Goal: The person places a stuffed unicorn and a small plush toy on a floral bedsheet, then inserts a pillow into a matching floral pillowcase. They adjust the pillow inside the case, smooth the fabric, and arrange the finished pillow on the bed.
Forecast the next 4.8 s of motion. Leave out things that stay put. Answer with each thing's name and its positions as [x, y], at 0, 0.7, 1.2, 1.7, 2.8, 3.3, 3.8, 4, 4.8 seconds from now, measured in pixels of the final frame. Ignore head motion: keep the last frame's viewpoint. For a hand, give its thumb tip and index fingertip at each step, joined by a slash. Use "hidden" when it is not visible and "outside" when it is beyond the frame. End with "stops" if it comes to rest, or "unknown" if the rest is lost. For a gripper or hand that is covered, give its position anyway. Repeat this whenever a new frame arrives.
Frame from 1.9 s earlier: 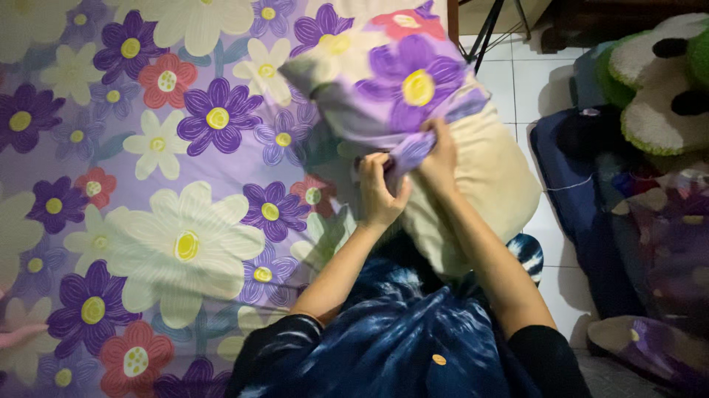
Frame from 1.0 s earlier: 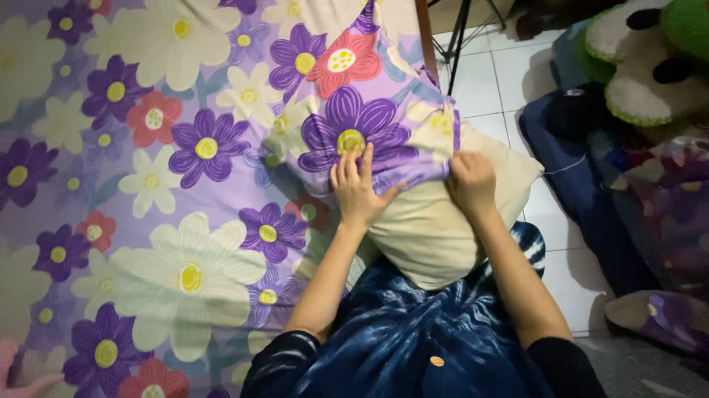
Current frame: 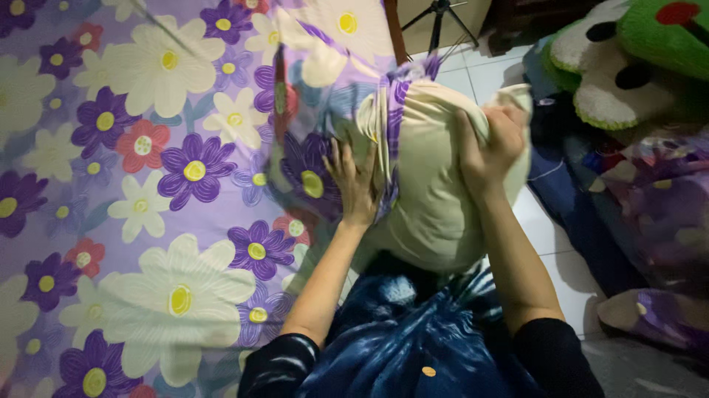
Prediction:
cream pillow: [438, 177] [411, 184] [478, 209] [431, 230] [426, 145] [430, 171] [433, 199] [441, 193] [435, 208]
purple floral pillowcase: [338, 127] [313, 123] [346, 139] [365, 142] [367, 79] [362, 93] [369, 110] [368, 112] [378, 96]
left hand: [388, 180]/[373, 142] [390, 136]/[388, 128] [460, 205]/[459, 198] [345, 117]/[329, 92] [366, 180]/[331, 164] [379, 159]/[378, 149] [382, 189]/[384, 170] [352, 202]/[344, 195] [439, 175]/[447, 157]
right hand: [462, 120]/[472, 122] [400, 212]/[403, 192] [435, 168]/[453, 158] [487, 158]/[478, 154] [477, 139]/[471, 127] [463, 159]/[499, 142] [492, 129]/[493, 126] [537, 166]/[534, 164] [436, 186]/[464, 163]

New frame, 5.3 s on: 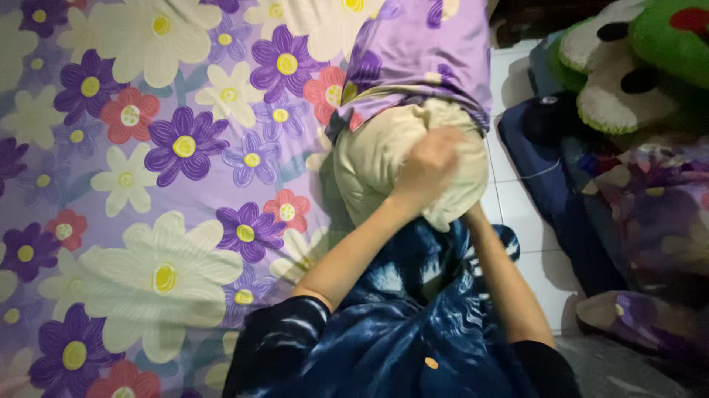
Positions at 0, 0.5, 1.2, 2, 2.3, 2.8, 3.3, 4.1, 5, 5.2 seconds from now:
cream pillow: [393, 155] [433, 168] [442, 171] [431, 213] [422, 215] [409, 221] [406, 212] [406, 218] [476, 167] [470, 167]
purple floral pillowcase: [421, 55] [438, 64] [425, 88] [457, 112] [457, 115] [409, 83] [391, 87] [394, 94] [445, 66] [445, 65]
left hand: [456, 154]/[463, 131] [397, 132]/[401, 115] [389, 170]/[360, 115] [428, 141]/[409, 123] [402, 143]/[391, 140] [470, 156]/[448, 158] [411, 176]/[422, 144] [427, 174]/[414, 159] [429, 153]/[415, 123] [411, 133]/[412, 130]
right hand: [445, 169]/[449, 159] [441, 186]/[455, 158] [434, 176]/[436, 160] [470, 189]/[459, 167] [473, 184]/[469, 167] [452, 165]/[445, 153] [440, 187]/[463, 154] [418, 213]/[441, 161] [534, 147]/[522, 141] [526, 149]/[519, 143]

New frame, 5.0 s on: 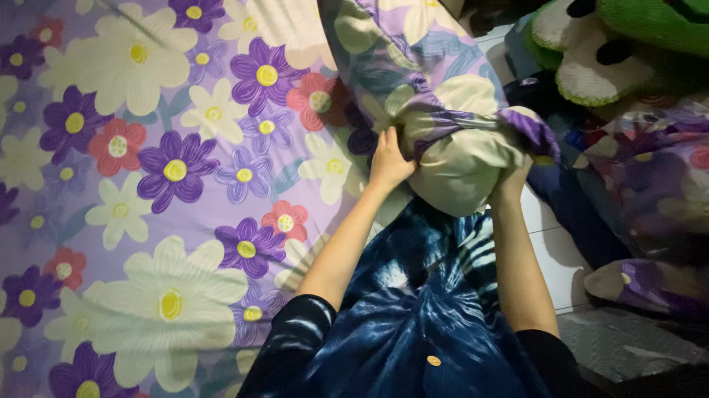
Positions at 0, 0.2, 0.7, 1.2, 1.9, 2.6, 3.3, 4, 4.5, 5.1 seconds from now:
cream pillow: [460, 168] [454, 168] [465, 180] [415, 206] [416, 210] [417, 221] [409, 210] [413, 206] [422, 204] [407, 185]
purple floral pillowcase: [415, 72] [415, 71] [366, 95] [309, 158] [306, 154] [307, 159] [313, 149] [310, 152] [295, 187] [295, 216]
left hand: [411, 159]/[393, 131] [391, 141]/[393, 138] [379, 163]/[382, 163] [401, 174]/[403, 155] [412, 183]/[387, 140] [425, 212]/[414, 156] [381, 127]/[388, 115] [396, 165]/[393, 135] [383, 139]/[358, 122] [373, 151]/[340, 125]
right hand: [514, 143]/[502, 138] [507, 145]/[499, 139] [455, 143]/[454, 130] [446, 148]/[450, 136] [427, 142]/[438, 138] [428, 159]/[433, 153] [458, 169]/[458, 165] [451, 166]/[450, 153] [419, 148]/[432, 115] [418, 173]/[428, 158]

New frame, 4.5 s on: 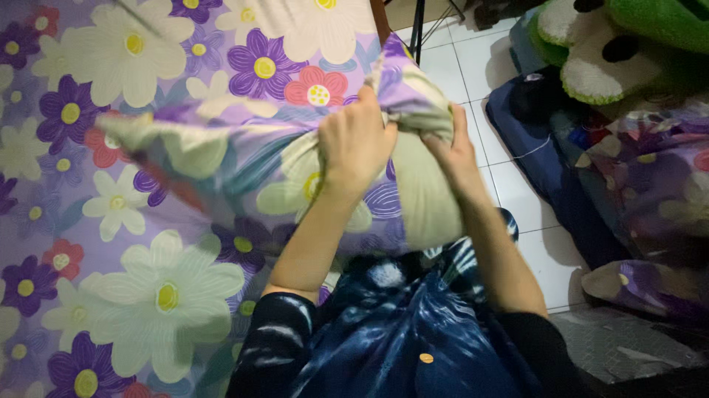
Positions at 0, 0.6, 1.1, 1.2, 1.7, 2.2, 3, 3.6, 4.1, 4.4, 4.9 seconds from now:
cream pillow: [425, 193] [410, 175] [403, 187] [405, 188] [402, 191] [404, 193] [403, 162] [397, 142] [386, 123] [385, 127] [381, 136]
purple floral pillowcase: [299, 171] [297, 202] [297, 196] [296, 195] [298, 202] [301, 206] [312, 195] [312, 181] [318, 173] [324, 173] [320, 185]
left hand: [389, 126]/[365, 108] [378, 140]/[346, 111] [384, 150]/[382, 142] [385, 156]/[383, 147] [385, 153]/[385, 142] [380, 155]/[375, 150] [423, 194]/[424, 156] [435, 186]/[436, 167] [429, 174]/[422, 172] [440, 165]/[435, 149] [414, 182]/[398, 179]
right hand: [425, 137]/[439, 105] [422, 163]/[433, 150] [423, 160]/[417, 155] [423, 158]/[420, 149] [391, 131]/[393, 113] [428, 158]/[430, 143] [442, 171]/[446, 172] [472, 169]/[471, 159] [452, 189]/[453, 183] [453, 189]/[455, 187] [435, 178]/[439, 168]

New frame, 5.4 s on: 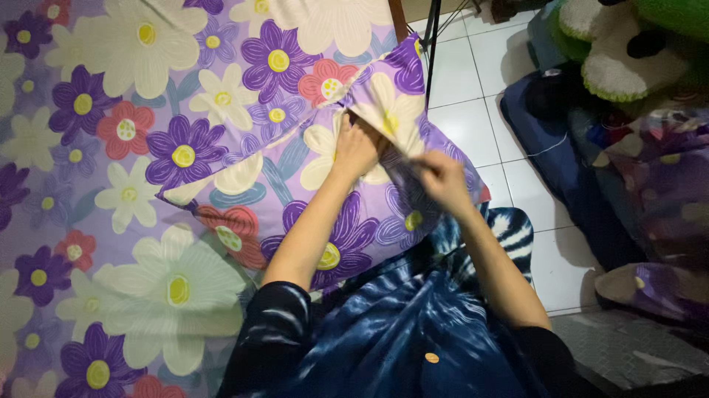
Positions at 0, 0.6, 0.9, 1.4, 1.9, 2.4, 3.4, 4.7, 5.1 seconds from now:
purple floral pillowcase: [332, 177] [338, 175] [339, 176] [339, 168] [341, 162] [344, 152] [341, 173] stops
left hand: [384, 139]/[381, 128] [364, 127]/[368, 115] [349, 113]/[346, 94] [302, 95]/[297, 83] [387, 134]/[399, 128] [347, 107]/[358, 97] [370, 54]/[357, 54] [342, 102]/[335, 80] [337, 89]/[336, 78]
right hand: [426, 167]/[417, 157] [412, 181]/[415, 172] [405, 196]/[402, 184] [428, 194]/[438, 184] [436, 186]/[446, 188] [424, 185]/[431, 190] [473, 184]/[468, 182] [408, 162]/[415, 164] [402, 166]/[411, 166]

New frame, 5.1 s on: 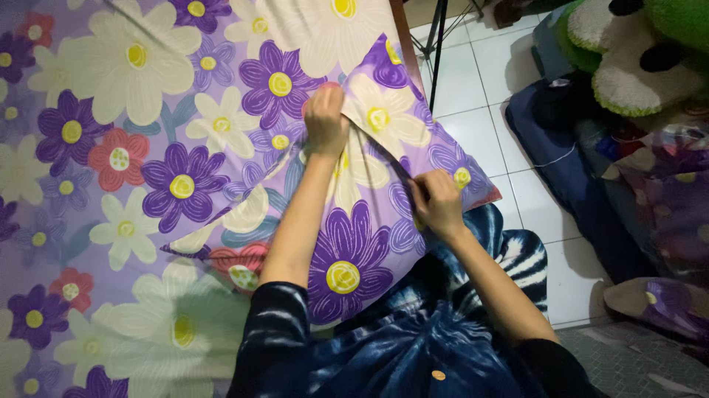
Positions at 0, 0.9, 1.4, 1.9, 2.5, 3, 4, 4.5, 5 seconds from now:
purple floral pillowcase: [343, 188] [340, 182] [332, 164] [343, 126] [341, 157] [346, 170] [356, 179] [364, 187] [357, 177]
left hand: [340, 105]/[339, 94] [307, 144]/[287, 129] [230, 141]/[233, 152] [279, 183]/[270, 187] [244, 160]/[228, 172] [324, 161]/[293, 135] [288, 141]/[263, 130] [255, 155]/[240, 152] [243, 204]/[240, 200]
right hand: [408, 182]/[417, 182] [441, 166]/[460, 153] [423, 131]/[428, 107] [471, 113]/[462, 110] [446, 126]/[457, 129] [337, 193]/[330, 160] [374, 115]/[383, 95] [397, 103]/[406, 92] [459, 109]/[459, 106]

